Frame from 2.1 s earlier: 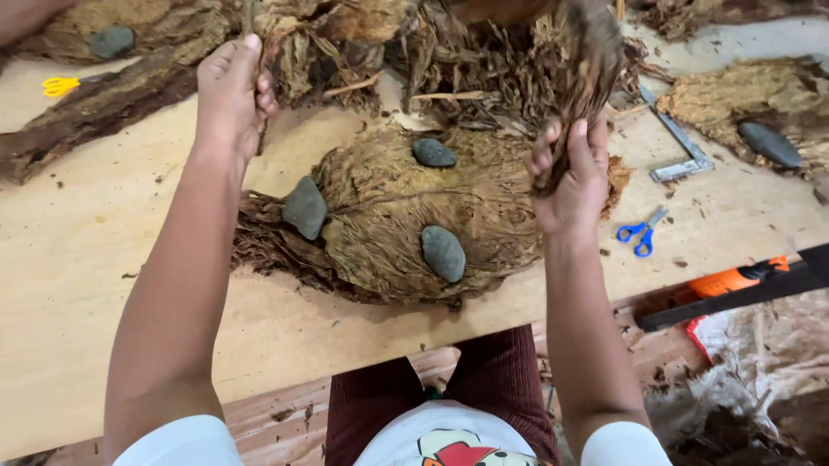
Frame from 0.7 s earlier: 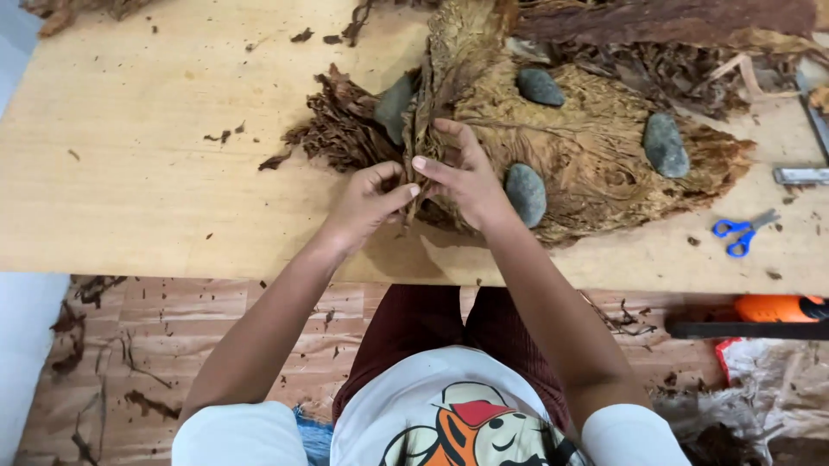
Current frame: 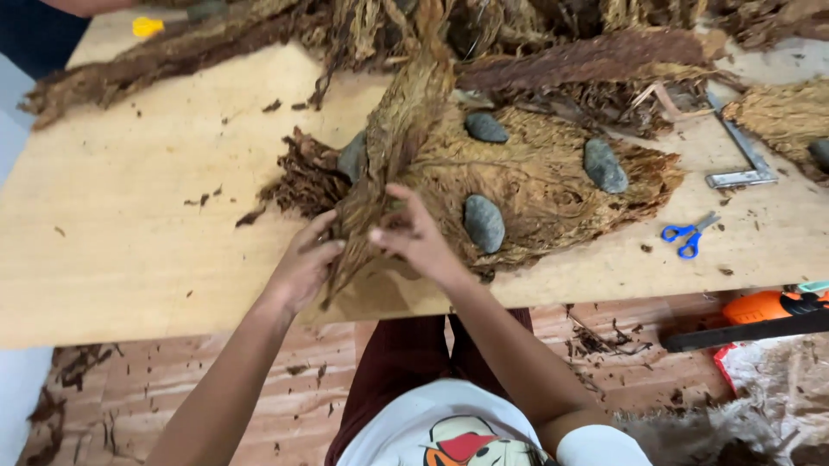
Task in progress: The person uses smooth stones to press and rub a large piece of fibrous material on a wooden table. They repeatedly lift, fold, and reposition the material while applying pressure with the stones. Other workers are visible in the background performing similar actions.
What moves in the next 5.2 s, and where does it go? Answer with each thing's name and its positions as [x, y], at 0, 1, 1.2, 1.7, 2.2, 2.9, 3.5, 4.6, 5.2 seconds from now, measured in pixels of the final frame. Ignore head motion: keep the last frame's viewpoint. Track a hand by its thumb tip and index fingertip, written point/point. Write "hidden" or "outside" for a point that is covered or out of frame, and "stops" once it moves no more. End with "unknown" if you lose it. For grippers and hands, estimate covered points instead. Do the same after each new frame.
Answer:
large tan tobacco leaf: [399, 129] [365, 168] [366, 175] [403, 210] [403, 210] [431, 203] [518, 202] [521, 190] [502, 174]
oval gray stone: [484, 223] [484, 223] [486, 224] [490, 229] [503, 240] stops
left hand: [351, 243]/[341, 209] [254, 278]/[262, 285] [259, 290]/[257, 259] [281, 244]/[288, 195] [556, 148]/[565, 132] [599, 148]/[602, 126] [597, 122]/[591, 96] [565, 114]/[569, 106] [549, 74]/[552, 72]
right hand: [372, 236]/[390, 185] [412, 160]/[415, 161] [427, 151]/[422, 152] [469, 221]/[472, 205] [570, 177]/[593, 179] [601, 162]/[598, 166] [617, 178]/[618, 187] [627, 150]/[631, 146] [597, 181]/[606, 186]

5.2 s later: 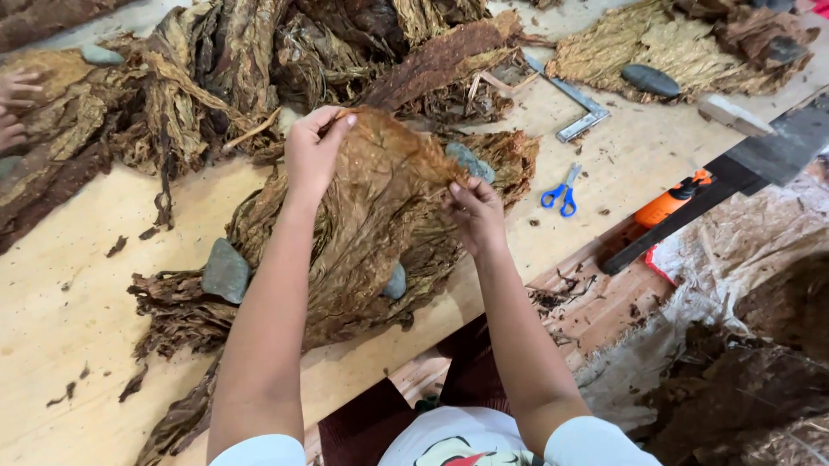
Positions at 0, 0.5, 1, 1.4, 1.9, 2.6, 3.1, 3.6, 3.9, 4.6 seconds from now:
large tan tobacco leaf: [363, 220] [373, 227] [384, 230] [396, 238] [390, 228] [378, 218] [374, 213] [387, 200] [385, 196] [411, 204]
left hand: [353, 118]/[355, 115] [351, 121]/[355, 117] [371, 142]/[376, 135] [399, 140]/[423, 127] [412, 119]/[417, 114] [357, 155]/[343, 145] [325, 158]/[325, 155] [302, 122]/[301, 124] [289, 108]/[291, 116] [343, 116]/[347, 119]
right hand: [452, 188]/[462, 188] [466, 178]/[472, 177] [486, 169]/[487, 168] [451, 172]/[482, 130] [473, 125]/[474, 139] [480, 126]/[521, 91] [430, 182]/[438, 187] [503, 234]/[514, 239] [495, 238]/[506, 241] [503, 267]/[509, 238]

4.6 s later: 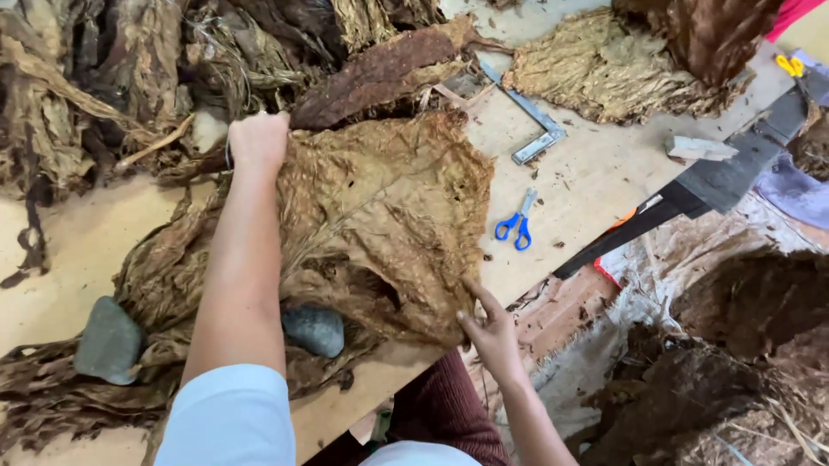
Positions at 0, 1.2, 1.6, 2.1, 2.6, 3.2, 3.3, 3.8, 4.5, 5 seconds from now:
large tan tobacco leaf: [356, 233] [335, 247] [332, 255] [295, 231] [278, 242] [287, 253] [291, 249] [285, 259] [265, 289] [256, 248]
left hand: [274, 127]/[280, 130] [289, 202]/[285, 206] [309, 227]/[299, 214] [206, 165]/[205, 159] [200, 183]/[202, 165] [243, 329]/[221, 290] [236, 325]/[233, 299] [249, 361]/[262, 363] [141, 362]/[147, 354] [179, 277]/[150, 243]
right hand: [458, 314]/[465, 279] [389, 224]/[398, 178] [352, 208]/[350, 180] [330, 232]/[328, 200] [328, 230]/[326, 199] [326, 236]/[330, 201] [322, 243]/[327, 201] [321, 248]/[327, 202] [270, 344]/[254, 264] [341, 234]/[295, 227]

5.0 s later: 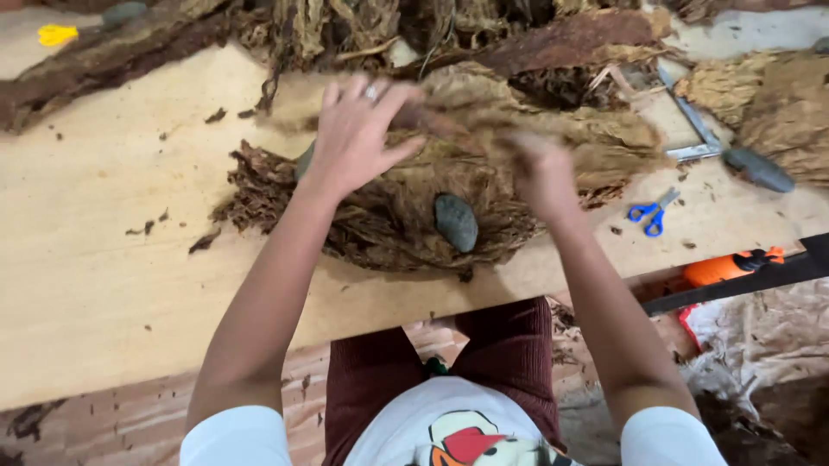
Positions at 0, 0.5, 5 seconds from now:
large tan tobacco leaf: [473, 136] [468, 164] [489, 168]
left hand: [420, 134]/[415, 100] [377, 134]/[373, 142] unknown
right hand: [530, 153]/[502, 132] [348, 281]/[333, 238] outside

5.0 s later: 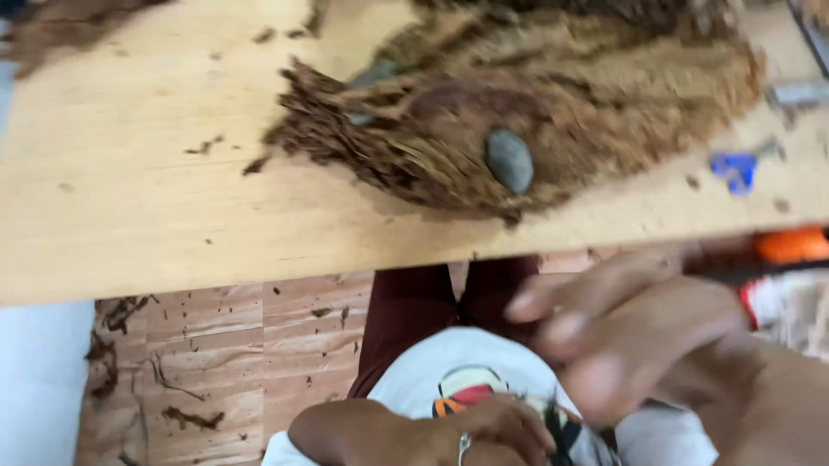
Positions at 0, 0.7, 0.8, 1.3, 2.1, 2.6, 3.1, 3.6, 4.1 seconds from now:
right hand: outside/[608, 400] [489, 162]/[497, 124] [473, 159]/[483, 124] [475, 162]/[481, 132] [477, 173]/[483, 138] [481, 173]/[490, 137] outside outside [621, 56]/[638, 14]

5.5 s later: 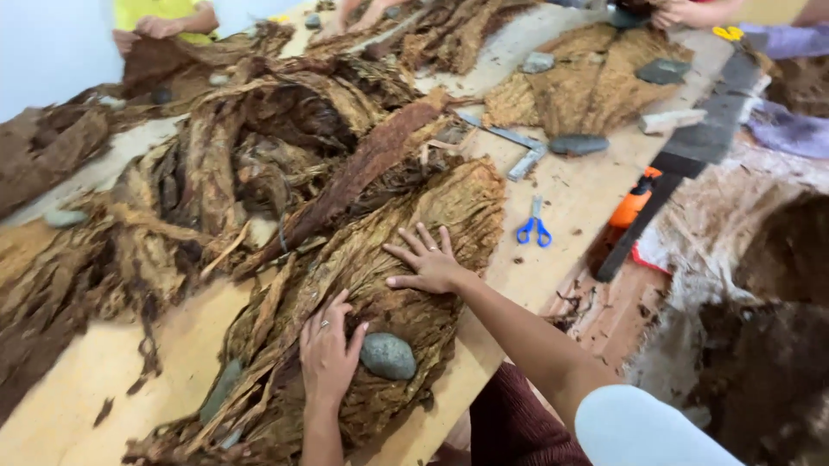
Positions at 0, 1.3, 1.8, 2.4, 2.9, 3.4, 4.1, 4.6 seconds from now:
large tan tobacco leaf: [369, 285] [369, 285] [369, 285] [370, 304] [325, 324] [285, 346] [238, 406] [238, 406]
triangular gray stone: [222, 391] [222, 391] [222, 391] [222, 391] [222, 391] [217, 392] [244, 396] [230, 300]
left hand: [364, 325]/[352, 314] [365, 321]/[353, 311] [370, 333]/[359, 323] [335, 387]/[331, 371] [331, 403]/[324, 380] [345, 405]/[323, 389] [315, 393]/[288, 370] [275, 405]/[253, 407]
right hand: [386, 282]/[381, 245] [393, 280]/[387, 242] [386, 284]/[388, 245] [313, 323]/[282, 321] [252, 363]/[244, 350] [223, 384]/[211, 381] [227, 409]/[216, 387] [217, 295]/[210, 265]

